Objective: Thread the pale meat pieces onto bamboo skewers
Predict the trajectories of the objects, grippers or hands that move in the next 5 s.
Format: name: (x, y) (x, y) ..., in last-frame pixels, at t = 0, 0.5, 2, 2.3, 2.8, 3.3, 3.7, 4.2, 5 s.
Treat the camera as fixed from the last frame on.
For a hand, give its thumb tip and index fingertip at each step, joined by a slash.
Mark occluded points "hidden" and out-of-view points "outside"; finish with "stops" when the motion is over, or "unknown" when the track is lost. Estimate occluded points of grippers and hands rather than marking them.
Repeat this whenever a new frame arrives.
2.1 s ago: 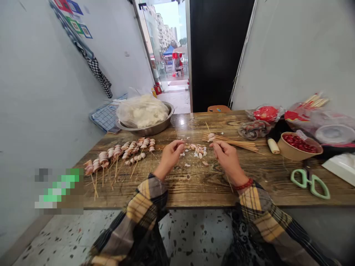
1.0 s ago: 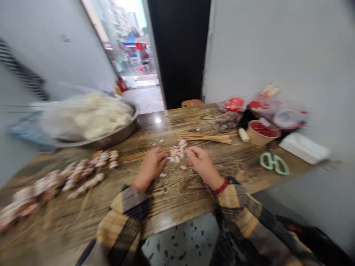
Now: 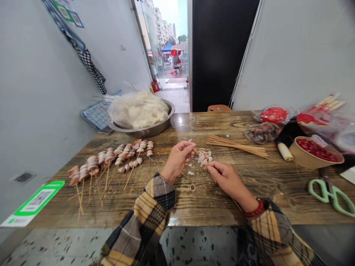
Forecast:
bamboo skewer with meat: (215, 174) (215, 176) (222, 164) (220, 168) (221, 176) (232, 172) (230, 173) (229, 174) (217, 179)
pale pink meat piece: hidden hidden hidden hidden hidden (216, 171) (216, 168) (207, 149) (196, 152)
left hand: (194, 148)/(193, 147) (192, 146)/(190, 146) (204, 149)/(199, 146) (202, 146)/(198, 148) (196, 147)/(193, 147) (190, 151)/(193, 149) (218, 173)/(218, 174) (207, 152)/(203, 153) (198, 149)/(196, 147)
right hand: (207, 168)/(203, 171) (208, 167)/(204, 169) (218, 155)/(211, 155) (215, 160)/(209, 160) (214, 166)/(209, 166) (226, 157)/(220, 157) (224, 157)/(218, 158) (219, 159)/(213, 160) (210, 170)/(205, 173)

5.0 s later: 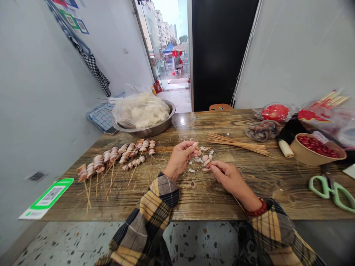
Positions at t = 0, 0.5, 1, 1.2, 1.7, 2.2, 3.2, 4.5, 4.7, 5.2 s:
bamboo skewer with meat: (217, 175) (217, 175) (217, 175) (217, 174) (220, 172) (220, 172) (229, 170) (214, 174) stops
pale pink meat piece: (196, 149) (195, 149) (196, 149) (197, 149) (206, 150) (208, 151) (220, 144) (202, 155) stops
pale pink meat piece: (206, 170) (206, 170) (206, 170) (206, 170) (206, 170) (206, 170) (204, 159) (196, 149) stops
left hand: (198, 146)/(197, 145) (197, 145)/(194, 146) (198, 146)/(195, 148) (200, 146)/(196, 149) (208, 151)/(203, 154) (210, 149)/(207, 161) (207, 160)/(204, 163) (196, 145)/(197, 144) (193, 143)/(195, 143) (196, 144)/(198, 144)
right hand: (210, 167)/(205, 170) (211, 167)/(206, 171) (210, 167)/(205, 171) (210, 166)/(205, 171) (212, 162)/(207, 166) (211, 162)/(206, 166) (223, 155)/(217, 156) (210, 167)/(204, 171) stops

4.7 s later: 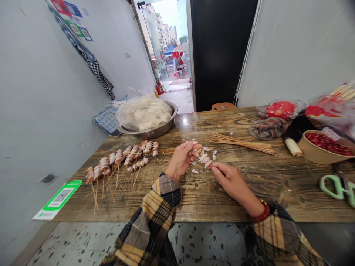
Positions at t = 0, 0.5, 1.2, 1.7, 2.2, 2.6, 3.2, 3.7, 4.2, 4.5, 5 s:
bamboo skewer with meat: (218, 174) (218, 174) (218, 174) (218, 174) (217, 175) (219, 171) (219, 169) (218, 169) (216, 170) stops
pale pink meat piece: (199, 150) (200, 149) (200, 149) (199, 149) (200, 150) (206, 150) (208, 146) stops
left hand: (195, 144)/(198, 144) (198, 144)/(200, 144) (200, 145)/(202, 145) (198, 144)/(203, 148) (200, 145)/(204, 150) (208, 149)/(211, 157) (212, 153)/(215, 150) (212, 151)/(211, 148) stops
right hand: (212, 168)/(207, 172) (213, 168)/(207, 172) (213, 167)/(208, 172) (212, 168)/(207, 171) (212, 169)/(208, 175) (213, 165)/(209, 169) (214, 162)/(208, 163) (213, 163)/(207, 163) (213, 164)/(206, 164) (213, 165)/(207, 162) (213, 165)/(207, 167)

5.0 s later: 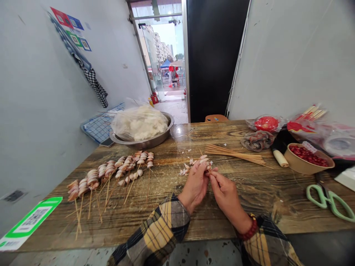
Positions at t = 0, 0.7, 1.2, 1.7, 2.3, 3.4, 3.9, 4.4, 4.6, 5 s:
bamboo skewer with meat: (212, 180) (215, 177) (214, 179) (208, 183) (203, 185) (202, 192) (204, 189) (231, 183) (233, 185) (230, 186)
pale pink meat piece: (204, 158) (208, 152) (207, 151) (201, 154) (197, 157) (193, 169) (195, 168) (225, 153) (225, 154) (221, 158)
left hand: (209, 162)/(208, 160) (213, 163)/(214, 164) (215, 161)/(215, 163) (207, 162)/(210, 163) (202, 165)/(208, 168) (191, 158)/(197, 159) (195, 162)/(201, 163) (195, 165)/(197, 165) (181, 153)/(183, 153) (192, 159)/(195, 157)
right hand: (211, 177)/(205, 179) (213, 171)/(207, 173) (212, 170)/(204, 170) (206, 174)/(198, 176) (202, 176)/(196, 175) (199, 182)/(192, 187) (201, 181)/(195, 187) (230, 171)/(222, 171) (229, 172)/(222, 172) (227, 175)/(220, 176)

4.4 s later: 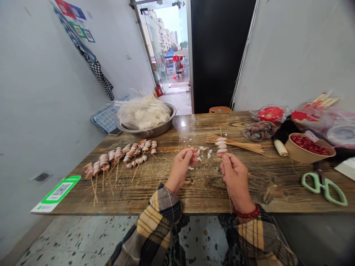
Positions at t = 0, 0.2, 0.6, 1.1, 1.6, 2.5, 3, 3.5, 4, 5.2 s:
bamboo skewer with meat: (225, 166) (227, 169) (224, 170) (224, 171) (222, 171) (221, 172) (214, 176) (206, 179) stops
pale pink meat piece: (221, 143) (221, 145) (218, 147) (217, 148) (216, 149) (215, 150) (206, 154) (196, 161) stops
pale pink meat piece: (221, 140) (221, 141) (217, 144) (217, 145) (215, 146) (214, 147) (206, 151) (194, 157) stops
small pale meat piece: hidden hidden hidden hidden hidden hidden (196, 152) (190, 150) stops
left hand: (193, 150)/(195, 151) (181, 140)/(182, 141) (191, 147)/(195, 145) (198, 152)/(201, 152) (209, 162)/(209, 164) (200, 163)/(202, 165) (196, 152)/(196, 148) (190, 148)/(190, 148) stops
right hand: (224, 155)/(218, 156) (224, 157)/(218, 157) (221, 159)/(216, 161) (220, 160)/(215, 161) (219, 161)/(214, 163) (218, 161)/(213, 164) (211, 167)/(206, 168) (201, 173)/(197, 175) stops

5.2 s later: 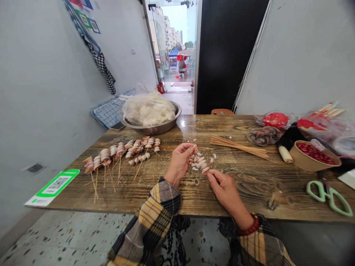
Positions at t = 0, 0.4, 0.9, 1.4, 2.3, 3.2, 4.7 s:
bamboo skewer with meat: (212, 180) (212, 180) (217, 179) (221, 178) (216, 181) (216, 179) (214, 181)
pale pink meat piece: (202, 162) (202, 162) (207, 160) (212, 157) (204, 162) (206, 161) (203, 163)
pale pink meat piece: (201, 159) (201, 159) (206, 156) (211, 154) (203, 159) stops
left hand: (196, 149)/(194, 147) (197, 149)/(194, 147) (192, 146)/(191, 146) (198, 159)/(205, 159) (195, 147)/(194, 146) (197, 149)/(197, 150) (196, 148)/(196, 149)
right hand: (208, 174)/(203, 178) (209, 175)/(204, 178) (213, 172)/(207, 174) (217, 170)/(211, 170) (211, 174)/(206, 178) (211, 174)/(206, 175) (210, 174)/(207, 181)

